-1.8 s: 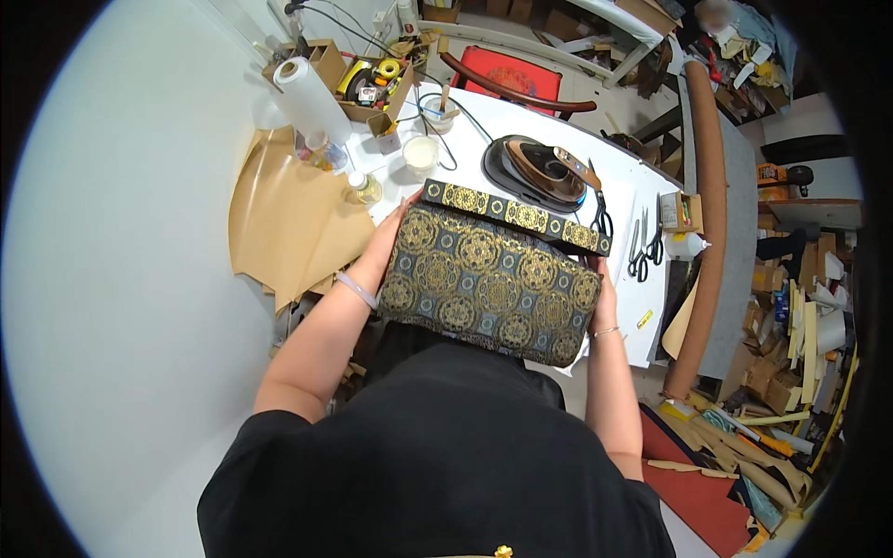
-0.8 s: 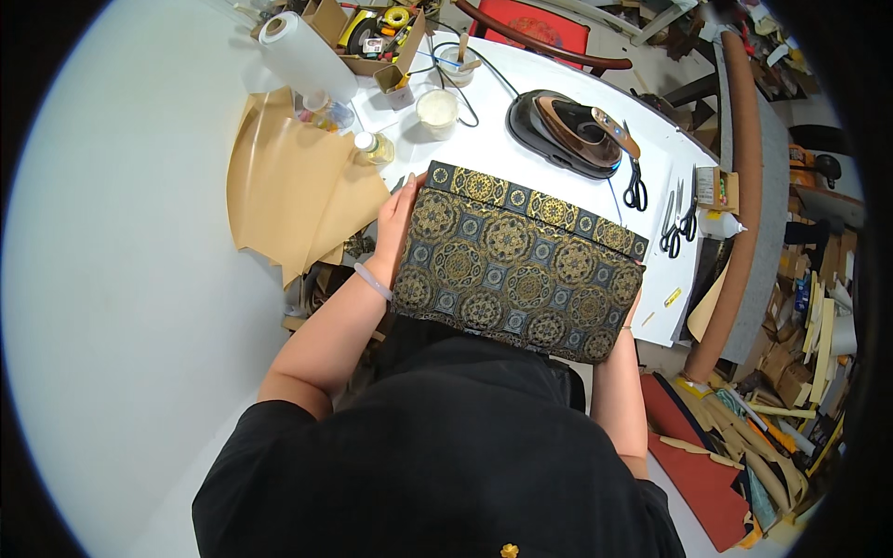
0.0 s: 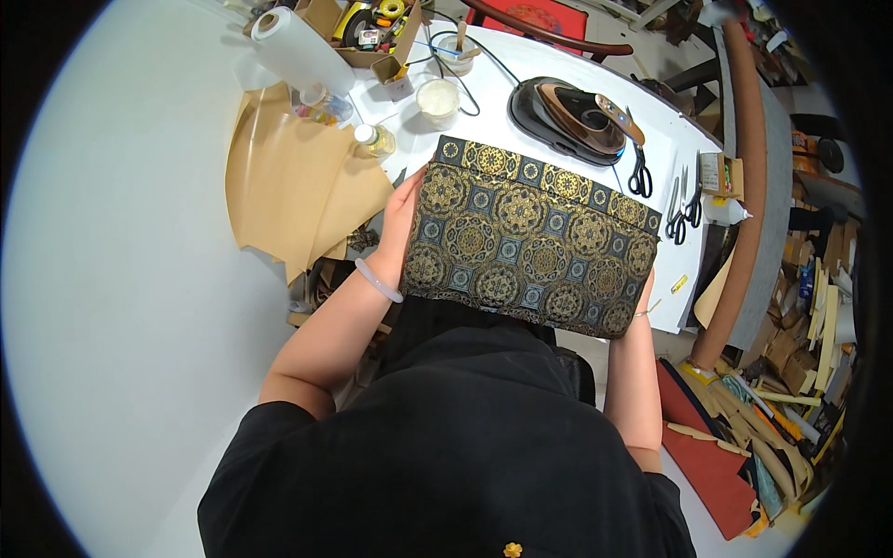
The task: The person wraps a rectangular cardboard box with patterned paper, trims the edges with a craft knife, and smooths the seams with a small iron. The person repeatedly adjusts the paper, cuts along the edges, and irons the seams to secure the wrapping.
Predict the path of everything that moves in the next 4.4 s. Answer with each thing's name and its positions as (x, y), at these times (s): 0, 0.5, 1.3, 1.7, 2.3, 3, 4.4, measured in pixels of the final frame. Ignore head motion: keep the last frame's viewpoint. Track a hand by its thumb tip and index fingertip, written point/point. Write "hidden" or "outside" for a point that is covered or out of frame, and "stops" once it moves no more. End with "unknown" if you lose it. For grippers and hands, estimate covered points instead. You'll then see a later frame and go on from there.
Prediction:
patterned box lid: (551, 180) (555, 183) (555, 184) (560, 186) (581, 194) (580, 199) (554, 184)

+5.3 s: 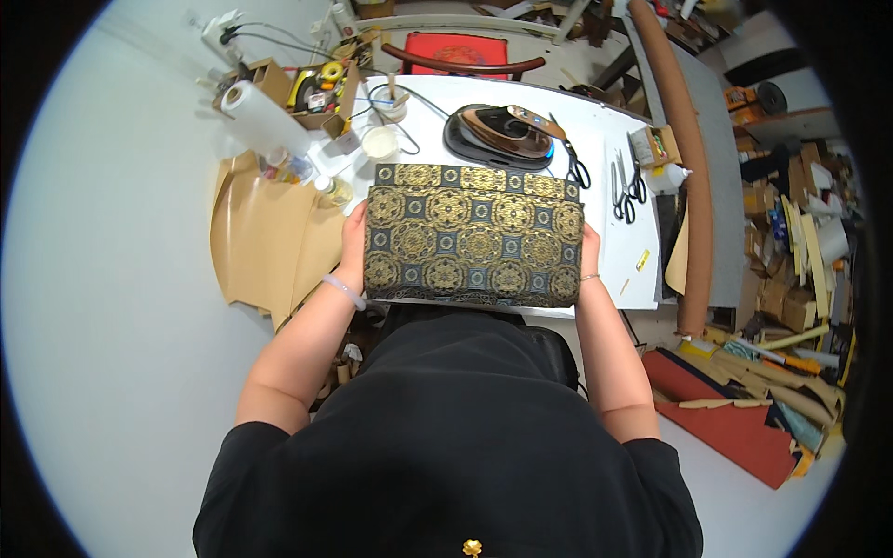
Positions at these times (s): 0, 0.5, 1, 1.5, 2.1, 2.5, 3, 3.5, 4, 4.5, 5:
patterned fabric-covered cardboard box: (473, 246) (467, 243) (491, 247) (481, 239) (486, 244) (501, 234) (460, 254) (480, 239) (485, 243) (484, 237) (483, 261)
patterned box lid: (477, 179) (482, 177) (484, 161) (774, 187) (732, 285) (723, 286) (712, 272) stops
left hand: (377, 205)/(390, 199) (364, 202)/(376, 195) (473, 260)/(492, 222) (463, 265)/(470, 221) (451, 259)/(464, 215) (460, 256)/(471, 212) (346, 223)/(329, 214) (366, 190)/(387, 197) (403, 163)/(412, 192) (387, 137)/(393, 151) (396, 198)/(433, 223)
right hand: (563, 222)/(557, 216) (575, 205)/(564, 206) (493, 177)/(498, 156) (730, 191)/(742, 165) (708, 292)/(697, 290) (704, 269)/(700, 259) (592, 250)/(575, 244) (601, 234)/(570, 240) (584, 173)/(563, 209) (592, 146)/(576, 166) (552, 236)/(553, 245)

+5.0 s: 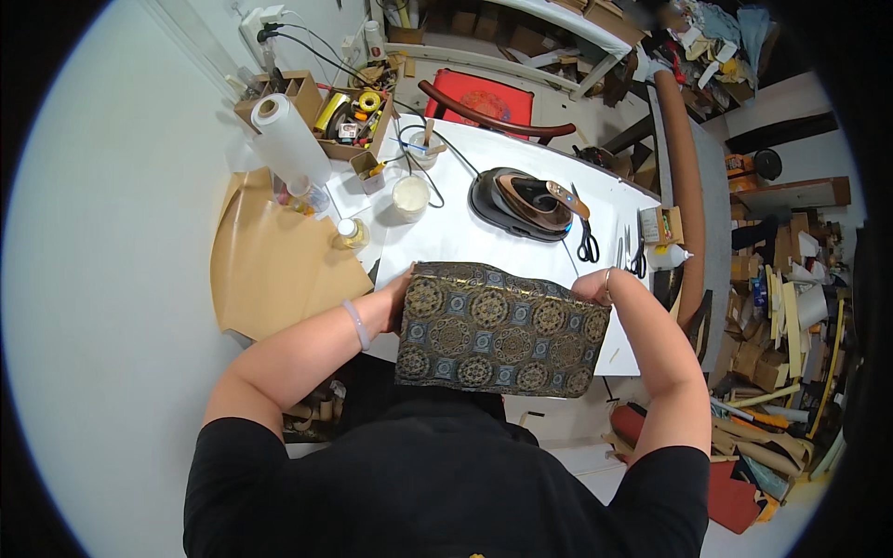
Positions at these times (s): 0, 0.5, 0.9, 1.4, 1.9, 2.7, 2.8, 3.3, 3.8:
patterned fabric-covered cardboard box: (500, 331) (537, 271) (631, 285) (490, 233) (436, 274) (474, 323) stops
left hand: (423, 257)/(454, 286) (395, 211)/(461, 211) (666, 140)/(506, 6) (369, 240)/(383, 220) (347, 328)/(346, 316) (389, 356)/(385, 317) (386, 383)/(382, 355) (412, 391)/(398, 376) (371, 413)/(368, 417)
right hand: (566, 312)/(565, 321) (649, 299)/(656, 307) (739, 284)/(733, 264) (581, 255)/(582, 246) (526, 272)/(520, 256) (543, 291)/(557, 274) (542, 349)/(550, 333) (480, 370)/(483, 355) (487, 378)/(487, 359)

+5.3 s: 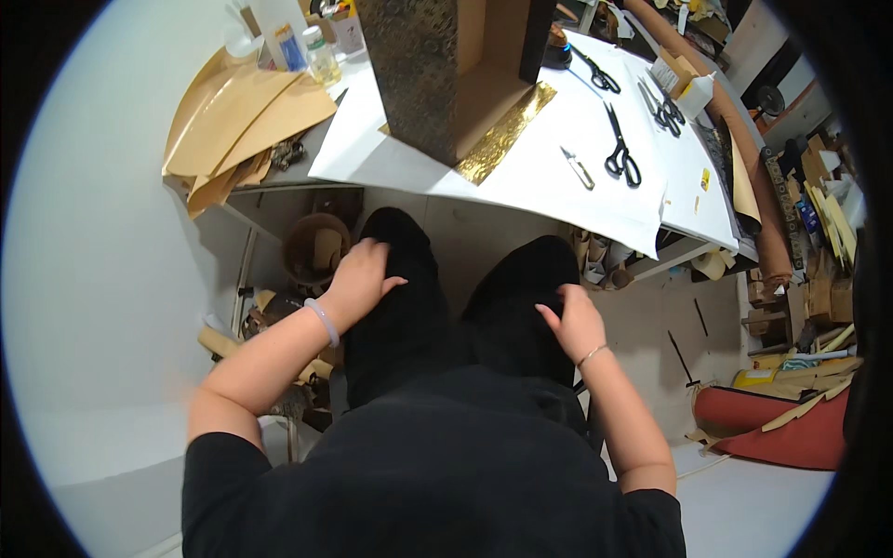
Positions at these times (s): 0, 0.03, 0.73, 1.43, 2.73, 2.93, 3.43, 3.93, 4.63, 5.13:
patterned fabric-covered cardboard box: (458, 73) (458, 73) (458, 73) (458, 73) (462, 22) (464, 21) (439, 47) (458, 62) (480, 101) (467, 129)
left hand: (403, 267)/(396, 253) (391, 274)/(377, 260) (400, 335)/(377, 329) (384, 285)/(377, 284) outside outside outside outside (396, 116)/(401, 101) (412, 205)/(413, 184)
right hand: (546, 302)/(560, 294) (548, 306)/(568, 299) (561, 331)/(590, 341) (518, 269)/(538, 290) (544, 108)/(547, 102) (556, 93)/(556, 90) (510, 131)/(514, 108) (514, 207)/(514, 184) (523, 146)/(520, 140) (590, 192)/(575, 182)

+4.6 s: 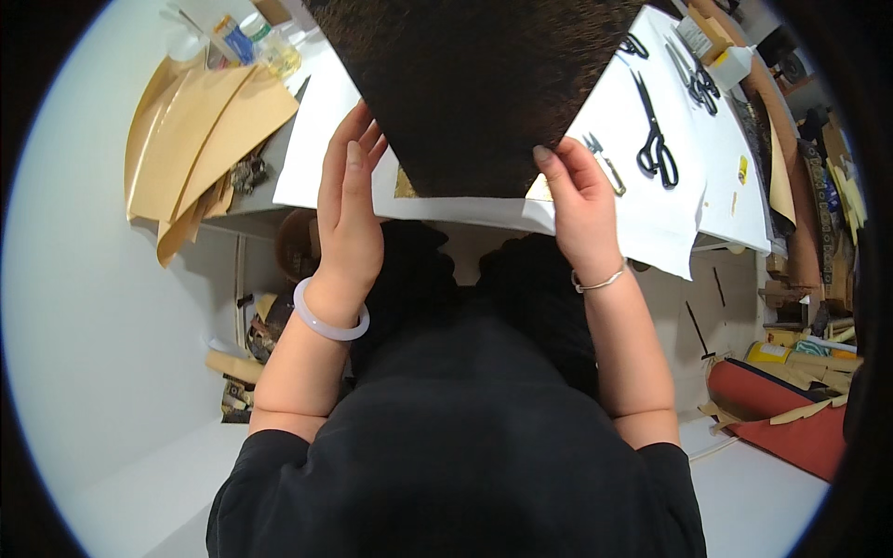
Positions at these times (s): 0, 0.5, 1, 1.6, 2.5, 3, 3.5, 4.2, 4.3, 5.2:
patterned fabric-covered cardboard box: (472, 84) (457, 122) (480, 130) (390, 74) (368, 46) (348, 53) (436, 121) (516, 117) (518, 121) (512, 128)
left hand: (349, 147)/(359, 108) (398, 228)/(395, 205) (403, 219)/(396, 212) (278, 277)/(271, 266) (290, 310)/(279, 304) (359, 153)/(347, 121) (334, 211)/(366, 197) (423, 221)/(432, 224) (427, 223)/(436, 226) (432, 223)/(435, 227)
right hand: (536, 155)/(530, 142) (622, 215)/(602, 195) (606, 228)/(585, 209) (555, 235)/(531, 240) (531, 222)/(506, 234) (548, 202)/(508, 207) (553, 224)/(519, 225) (542, 228)/(530, 226) (536, 230)/(527, 228) (527, 225)/(518, 225)

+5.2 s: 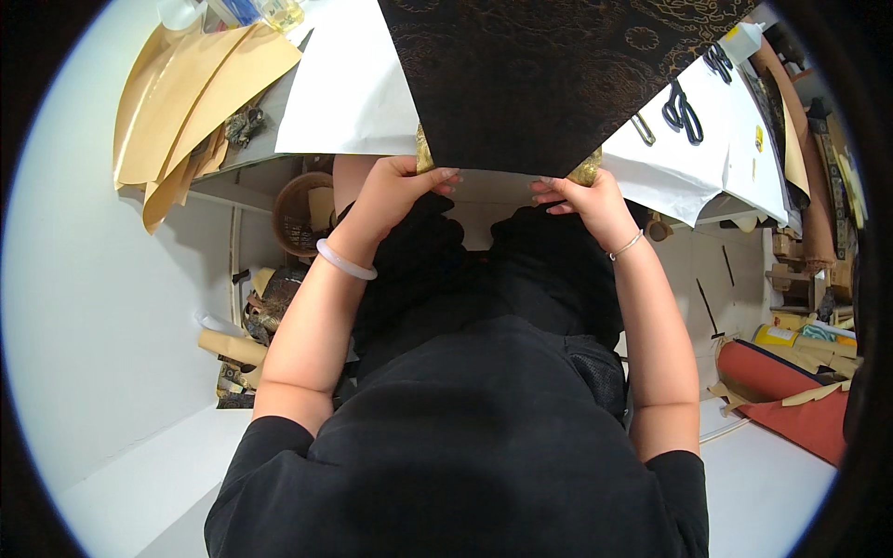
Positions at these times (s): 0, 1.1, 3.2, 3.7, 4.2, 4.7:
patterned fabric-covered cardboard box: (537, 73) (491, 66) outside stops
small metal thread snips: (643, 130) (643, 130) (639, 164) (589, 192) (619, 208) (614, 193)
left hand: (450, 171)/(453, 176) (432, 204)/(433, 191) unknown
right hand: (553, 176)/(542, 178) (545, 224)/(535, 197) (655, 164)/(636, 162) (618, 187)/(583, 165) (651, 200)/(626, 185) (642, 189)/(622, 173)

